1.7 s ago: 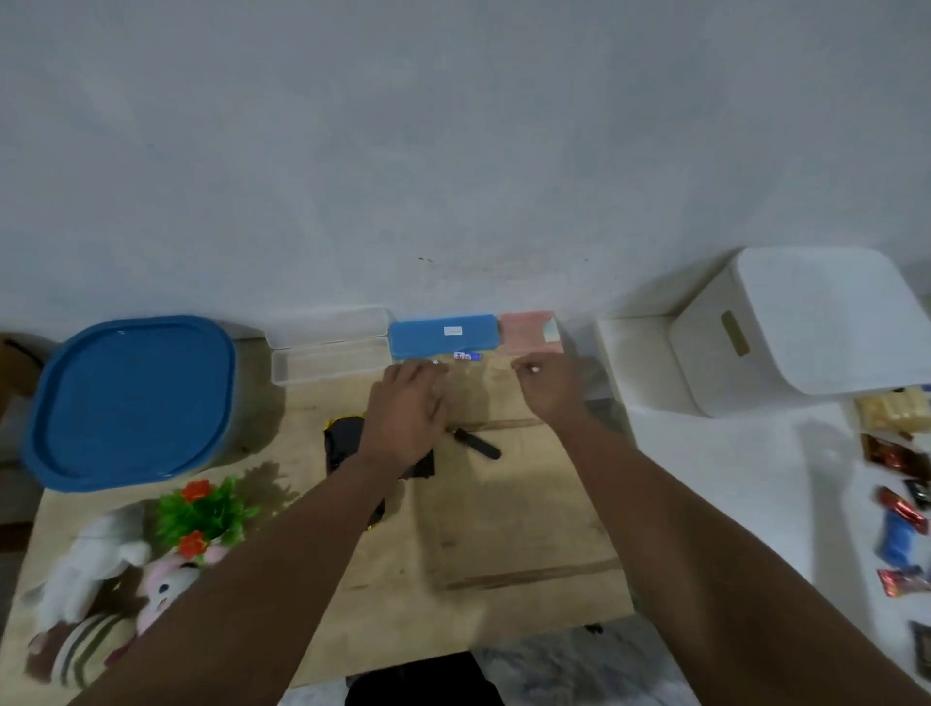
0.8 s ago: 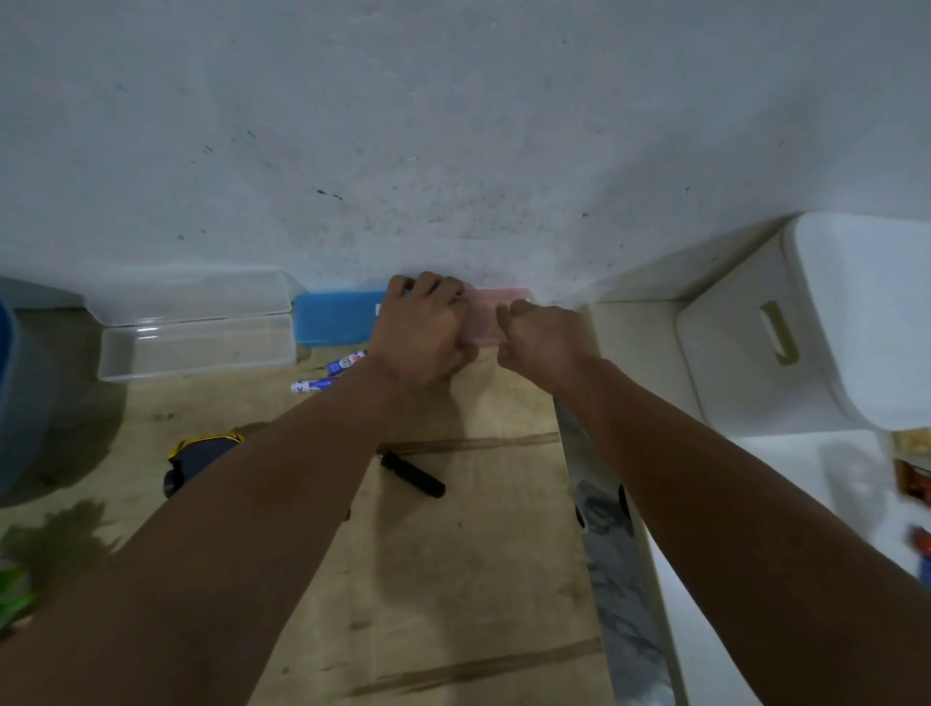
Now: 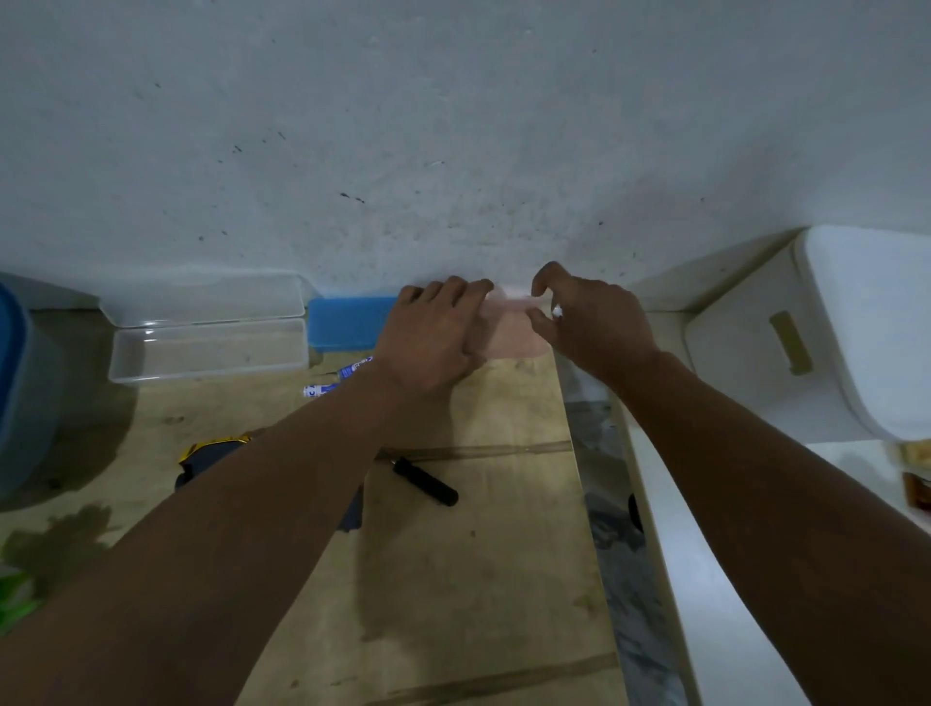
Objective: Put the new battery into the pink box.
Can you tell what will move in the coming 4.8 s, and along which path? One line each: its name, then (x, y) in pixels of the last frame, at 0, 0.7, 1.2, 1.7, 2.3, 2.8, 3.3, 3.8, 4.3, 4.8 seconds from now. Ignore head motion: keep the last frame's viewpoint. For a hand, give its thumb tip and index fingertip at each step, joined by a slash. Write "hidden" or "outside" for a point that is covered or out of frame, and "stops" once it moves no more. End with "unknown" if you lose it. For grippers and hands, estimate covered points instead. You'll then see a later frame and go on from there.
blue and white battery: hidden (540, 321) (545, 348) (550, 374) (555, 373) (537, 356) (518, 339) (497, 320) hidden hidden
left hand: (481, 356)/(482, 285) (482, 362)/(476, 281) (480, 355)/(475, 287) (474, 360)/(474, 294) (483, 358)/(472, 308) (479, 354)/(468, 311) (485, 351)/(467, 312) (485, 310)/(473, 305) (476, 312)/(473, 303) (474, 351)/(466, 324)
right hand: (528, 308)/(542, 289) (514, 316)/(519, 298) (499, 333)/(476, 317) (583, 339)/(571, 340) (540, 364)/(555, 352) (553, 367)/(545, 348) (552, 356)/(547, 380) (523, 344)/(509, 340) (520, 345)/(507, 328) (515, 370)/(507, 342)

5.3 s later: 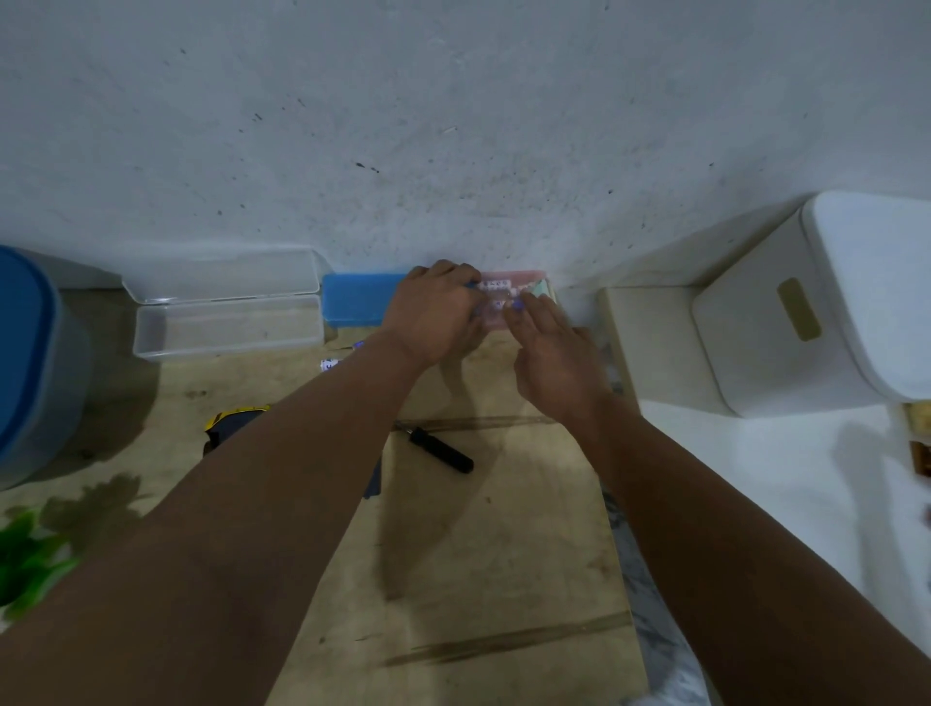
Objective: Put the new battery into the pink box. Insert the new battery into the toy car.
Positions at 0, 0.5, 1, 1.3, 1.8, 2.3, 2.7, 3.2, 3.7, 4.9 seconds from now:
black and yellow toy car: (230, 425) (230, 425) (230, 425) (265, 490) (242, 478) (60, 375) (50, 336) (184, 362) (275, 344) (147, 378)
blue and white battery: (330, 364) (330, 364) (330, 364) (330, 364) (323, 364) outside outside (66, 363) (241, 311) (90, 353)
blue and white battery: hidden hidden (420, 328) (420, 328) (420, 328) (420, 328) (420, 328) (420, 328) (420, 328) (289, 313)
left hand: (485, 309)/(479, 287) (461, 299)/(472, 265) (238, 393)/(196, 348) (290, 481)/(198, 426) (255, 496)/(216, 454) (0, 413)/(20, 328) outside (16, 339)/(124, 305) (158, 292)/(231, 292) outside/(106, 320)
right hand: (528, 357)/(515, 306) (521, 352)/(510, 303) (399, 371)/(377, 348) (361, 376)/(329, 344) (334, 372)/(307, 346) outside/(37, 248) outside (52, 378)/(145, 316) (432, 346)/(424, 323) (265, 328)/(239, 311)

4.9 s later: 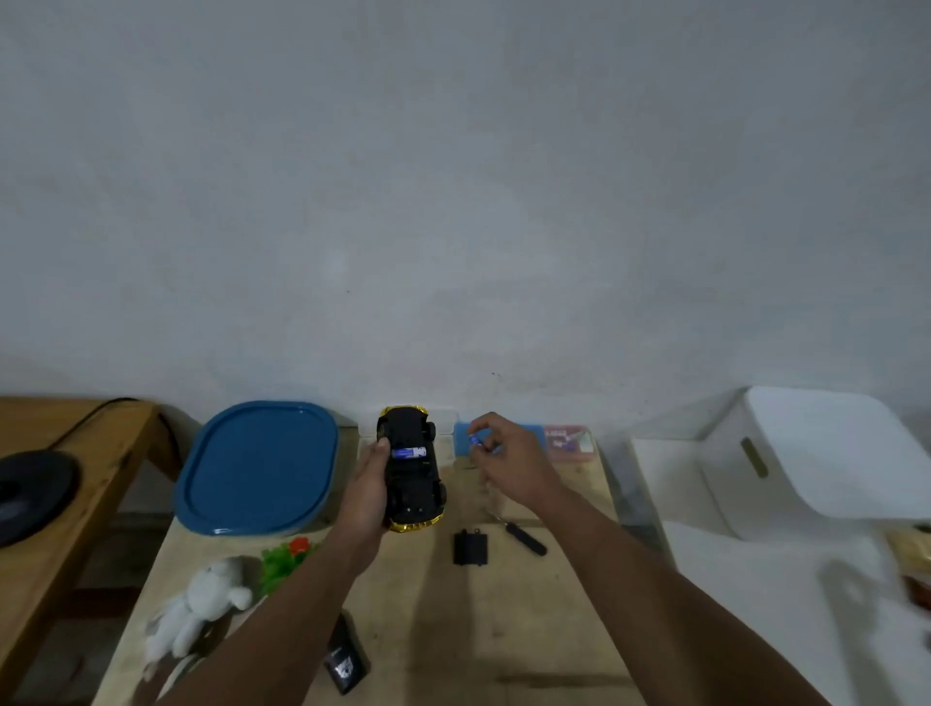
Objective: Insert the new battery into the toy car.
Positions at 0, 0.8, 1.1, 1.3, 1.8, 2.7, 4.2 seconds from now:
black and yellow toy car: (410, 467) (401, 493) (415, 486) (425, 471) (453, 451) (439, 450) (406, 469)
blue and white battery: (409, 453) hidden hidden hidden hidden (434, 444) (405, 458)
blue and white battery: (479, 441) (412, 462) (413, 456) (424, 445) (452, 433) (435, 453) (406, 468)
blue and white battery: hidden hidden hidden hidden hidden (512, 478) (407, 478)
left hand: (386, 441)/(410, 440) (384, 450)/(420, 460) (398, 446)/(436, 454) (406, 437)/(444, 441) (438, 427)/(462, 429) (415, 437)/(433, 438) (387, 451)/(396, 446)
right hand: (474, 447)/(468, 439) (409, 472)/(407, 466) (407, 463)/(399, 436) (422, 453)/(419, 439) (467, 464)/(452, 432) (524, 478)/(519, 474) (491, 512)/(488, 497)

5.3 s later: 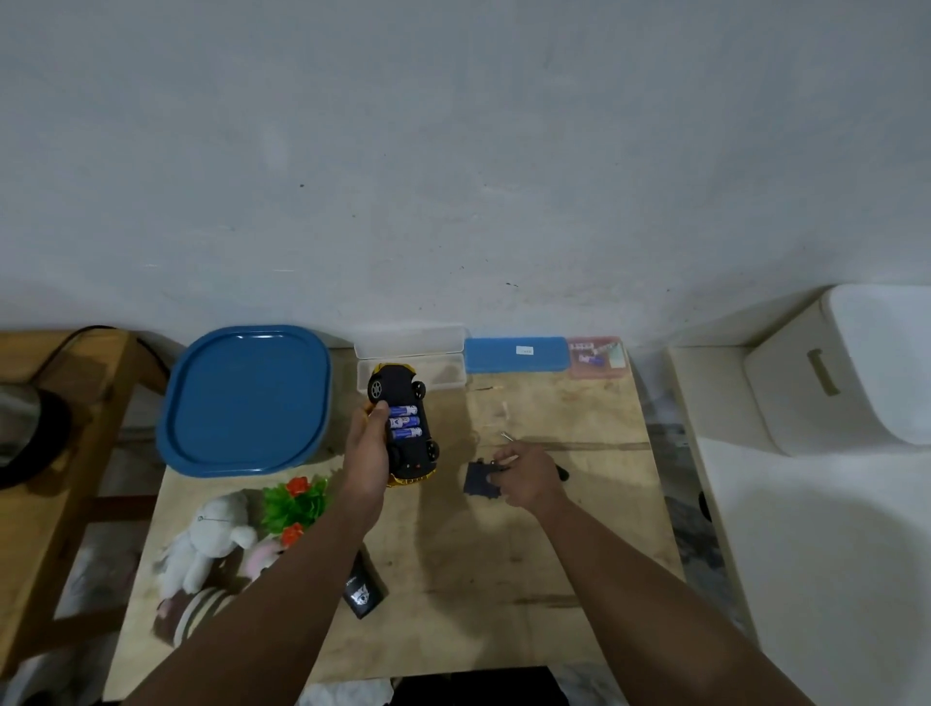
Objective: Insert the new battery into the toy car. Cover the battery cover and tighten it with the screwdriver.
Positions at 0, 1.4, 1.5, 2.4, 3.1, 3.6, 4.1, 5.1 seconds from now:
black and yellow toy car: (403, 424) (386, 474) (384, 476) (394, 472) (391, 464) (394, 454) (412, 452) (421, 458)
black battery cover: (482, 479) (387, 469) (386, 469) (393, 470) (395, 460) (395, 455) (413, 455) (421, 460)
blue and white battery: (406, 432) (384, 488) (384, 488) hidden hidden hidden hidden hidden
left hand: (381, 405)/(390, 396) (355, 441)/(417, 453) (354, 443)/(415, 456) (368, 434)/(417, 444) (375, 424)/(416, 423) (374, 428)/(408, 420) (398, 409)/(421, 402) (400, 410)/(440, 421)
right hand: (487, 479)/(494, 466) (412, 438)/(403, 448) (417, 440)/(410, 447) (420, 443)/(415, 445) (424, 431)/(414, 435) (412, 434)/(424, 422) (426, 435)/(420, 431) (437, 438)/(437, 425)

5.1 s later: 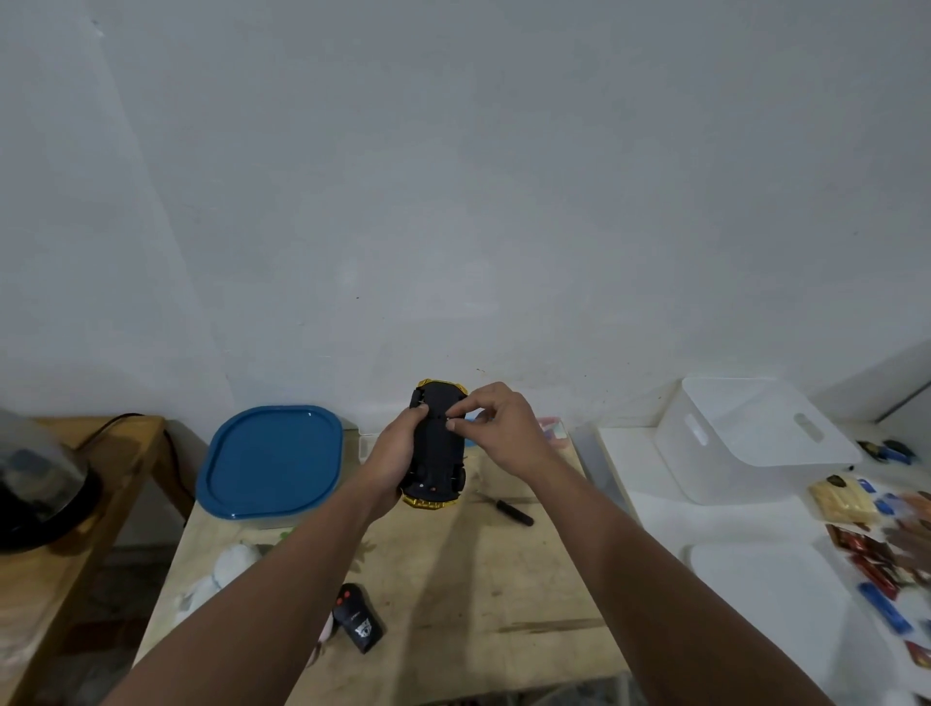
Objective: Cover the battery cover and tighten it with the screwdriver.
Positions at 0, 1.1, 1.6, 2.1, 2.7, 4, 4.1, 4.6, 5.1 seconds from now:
black and yellow toy car: (435, 444) (429, 433) (420, 430) (447, 456) (434, 490) (425, 483) (426, 482) (418, 477) (416, 482)
black battery cover: (436, 443) (429, 430) (421, 426) (449, 451) (435, 489) (428, 481) stops
black-handled screwdriver: (511, 511) (511, 511) (511, 511) (505, 507) (500, 504) (471, 470) (471, 471) (460, 464) (446, 461)
left hand: (424, 409)/(446, 422) (434, 449)/(435, 408) (421, 394)/(427, 396) (441, 428)/(445, 427) (425, 469)/(427, 464) (419, 456)/(417, 451) (419, 455)/(418, 449) (417, 457)/(408, 438) (410, 457)/(405, 444)
right hand: (448, 422)/(448, 415) (440, 434)/(437, 403) (435, 428)/(430, 399) (460, 446)/(459, 424) (505, 513)/(500, 501) (466, 475)/(444, 462) (467, 475)/(446, 461) (454, 474)/(455, 467) (444, 456)/(454, 472)

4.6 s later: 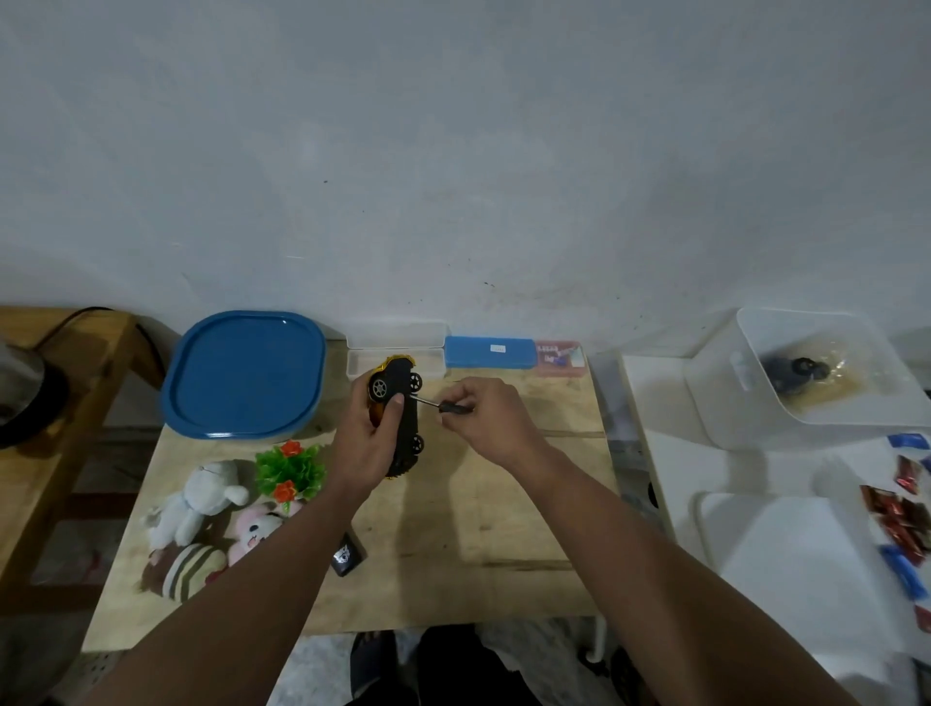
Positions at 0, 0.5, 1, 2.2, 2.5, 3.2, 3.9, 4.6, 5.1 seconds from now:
black-handled screwdriver: (447, 406) (429, 403) (436, 404) (436, 399) (438, 398) (435, 393) (428, 390) (440, 385) (442, 384)
left hand: (397, 394)/(388, 370) (389, 394)/(383, 376) (383, 392)/(382, 379) (380, 384)/(384, 374) (381, 383)/(384, 373) (387, 386)/(383, 361) (383, 381)/(384, 365) stops
right hand: (440, 416)/(442, 407) (428, 395)/(440, 413) (423, 403)/(434, 404) (421, 397)/(430, 397) (422, 396)/(432, 400) (423, 395)/(441, 396) (421, 388)/(436, 391) (426, 385)/(440, 385) (430, 384)/(444, 385)

